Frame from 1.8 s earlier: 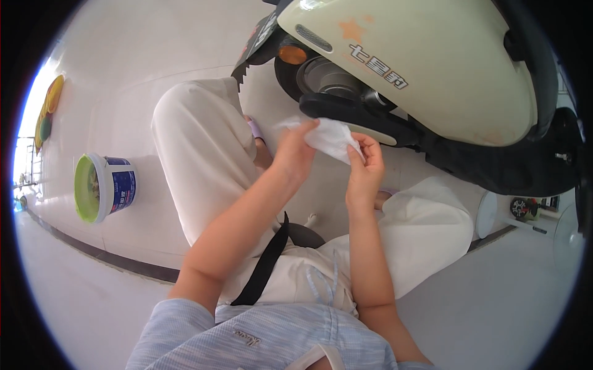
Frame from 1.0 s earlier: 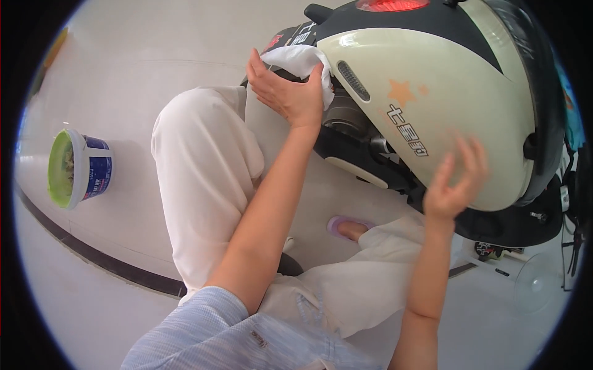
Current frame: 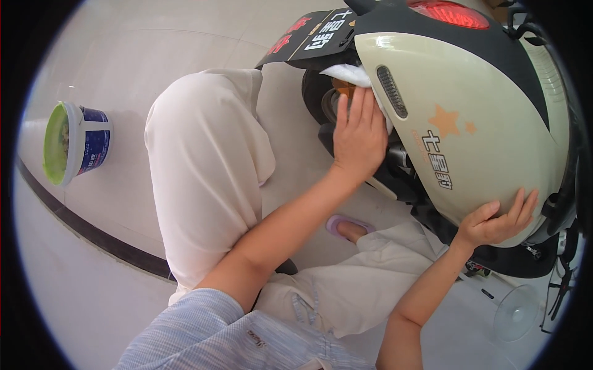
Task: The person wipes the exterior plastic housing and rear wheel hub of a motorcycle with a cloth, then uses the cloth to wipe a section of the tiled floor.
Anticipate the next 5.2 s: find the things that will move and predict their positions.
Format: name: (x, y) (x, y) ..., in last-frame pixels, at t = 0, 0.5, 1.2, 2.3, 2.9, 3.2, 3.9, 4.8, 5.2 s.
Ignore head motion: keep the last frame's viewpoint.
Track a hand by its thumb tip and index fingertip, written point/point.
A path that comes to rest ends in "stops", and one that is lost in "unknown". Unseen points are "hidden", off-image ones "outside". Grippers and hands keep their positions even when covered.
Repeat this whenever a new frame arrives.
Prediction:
white wipe cloth: (352, 75) (344, 65) (343, 59) (350, 66) (298, 70) (335, 60) (329, 57) (307, 67) (300, 71)
left hand: (380, 124)/(374, 92) (372, 100)/(370, 81) (368, 98)/(365, 69) (366, 91)/(348, 65) (306, 74)/(299, 76) (350, 79)/(349, 66) (336, 80)/(335, 58) (330, 88)/(320, 78) (323, 91)/(310, 78)

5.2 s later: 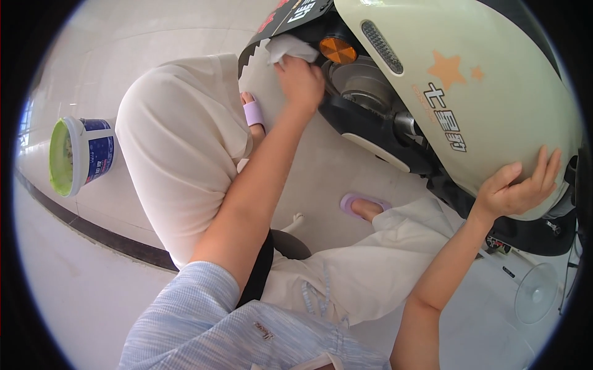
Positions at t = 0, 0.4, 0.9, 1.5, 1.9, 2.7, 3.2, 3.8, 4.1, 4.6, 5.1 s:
white wipe cloth: (291, 48) (291, 43) (293, 44) (287, 77) (316, 107) (286, 75) (283, 54) (289, 39) (298, 43) hidden hidden
left hand: (317, 65)/(303, 53) (308, 64)/(295, 43) (314, 69)/(299, 42) (285, 85)/(284, 67) (314, 118)/(321, 96) (271, 76)/(267, 73) (312, 78)/(300, 47) (309, 66)/(305, 31) (312, 59)/(317, 25) (296, 59)/(296, 30) (297, 66)/(293, 33)
right hand: (523, 163)/(544, 145) (524, 163)/(544, 146) (522, 163)/(544, 146) (521, 160)/(543, 145) (377, 137)/(377, 112) (335, 163)/(329, 147) (350, 158)/(343, 149) (356, 158)/(348, 152) (355, 158)/(347, 152) (353, 164)/(344, 158) (353, 168)/(343, 162)

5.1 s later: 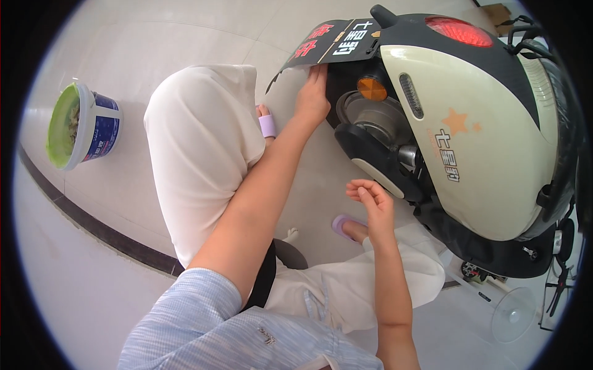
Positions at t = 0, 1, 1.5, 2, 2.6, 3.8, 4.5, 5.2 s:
white wipe cloth: hidden (362, 125) (357, 176) (378, 183) (376, 139) (342, 174) (376, 140) (356, 120)
left hand: (319, 91)/(323, 60) (334, 108)/(344, 101) (350, 185)/(352, 156) (351, 177)/(350, 168) (334, 160)/(337, 154) (347, 154)/(346, 159) (376, 157)/(385, 147) (348, 141)/(364, 127)
right hand: (361, 188)/(353, 182) (382, 186)/(376, 175) (366, 187)/(366, 171) (390, 182)/(393, 175) (368, 151)/(378, 136) (354, 174)/(356, 160) (376, 189)/(377, 180) (376, 195)/(375, 190)

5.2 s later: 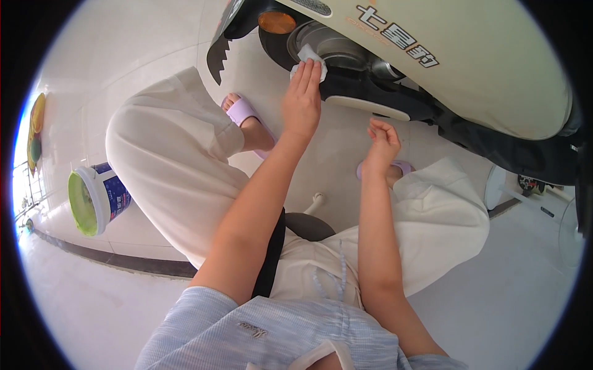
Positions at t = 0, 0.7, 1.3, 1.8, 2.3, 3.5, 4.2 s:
white wipe cloth: (309, 61) (299, 83) (293, 68) (348, 71) (305, 61) (350, 88) (369, 104)
left hand: (315, 85)/(320, 63) (307, 90)/(315, 86) (299, 78)/(300, 70) (349, 93)/(359, 74) (316, 90)/(301, 68) (331, 121)/(347, 99) (312, 109)/(326, 74)
right hand: (379, 128)/(374, 123) (373, 135)/(368, 129) (374, 131)/(370, 125) (371, 129)/(367, 123) (371, 128)/(365, 121) (327, 112)/(342, 88) (328, 97)/(366, 86)

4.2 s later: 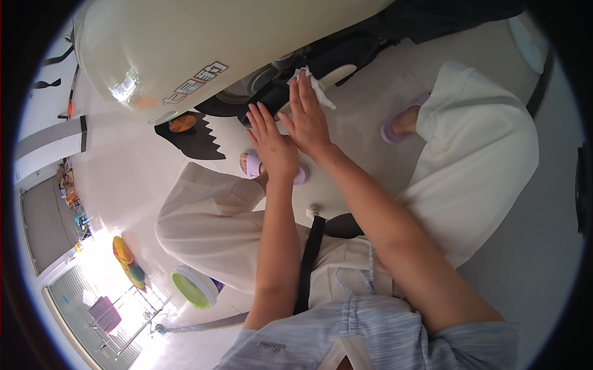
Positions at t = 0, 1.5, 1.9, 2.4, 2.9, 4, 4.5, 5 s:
white wipe cloth: (314, 88) (341, 82) (346, 70) (352, 51) (374, 55) (375, 52) (377, 47) (365, 65)
right hand: (280, 115)/(293, 79) (365, 58)/(359, 55) (372, 40)/(377, 32) (312, 70)/(309, 53) (351, 47)/(365, 34) (377, 47)/(379, 41) (387, 35)/(386, 36) (373, 53)/(372, 58)

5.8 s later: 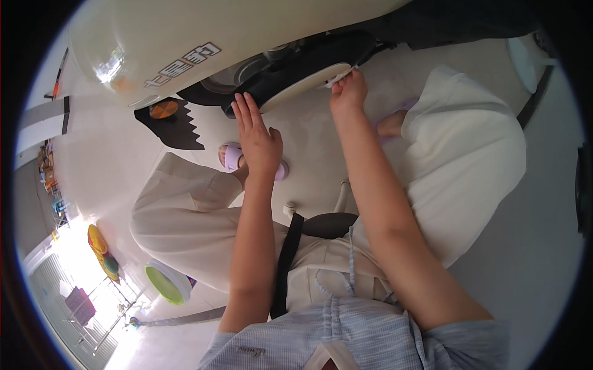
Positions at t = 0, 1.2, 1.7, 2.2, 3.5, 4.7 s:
white wipe cloth: (339, 78) (267, 128) (294, 114) (341, 84) (284, 70) (232, 101)
left hand: (266, 130)/(248, 94) (245, 130)/(261, 115) (283, 118)/(299, 117) (278, 114)/(297, 108) (281, 121)/(290, 115) (249, 135)/(249, 129)
right hand: (352, 64)/(346, 60) (274, 109)/(266, 110) (307, 123)/(302, 119) (347, 83)/(344, 78) (289, 91)/(276, 74) (240, 109)/(226, 102)

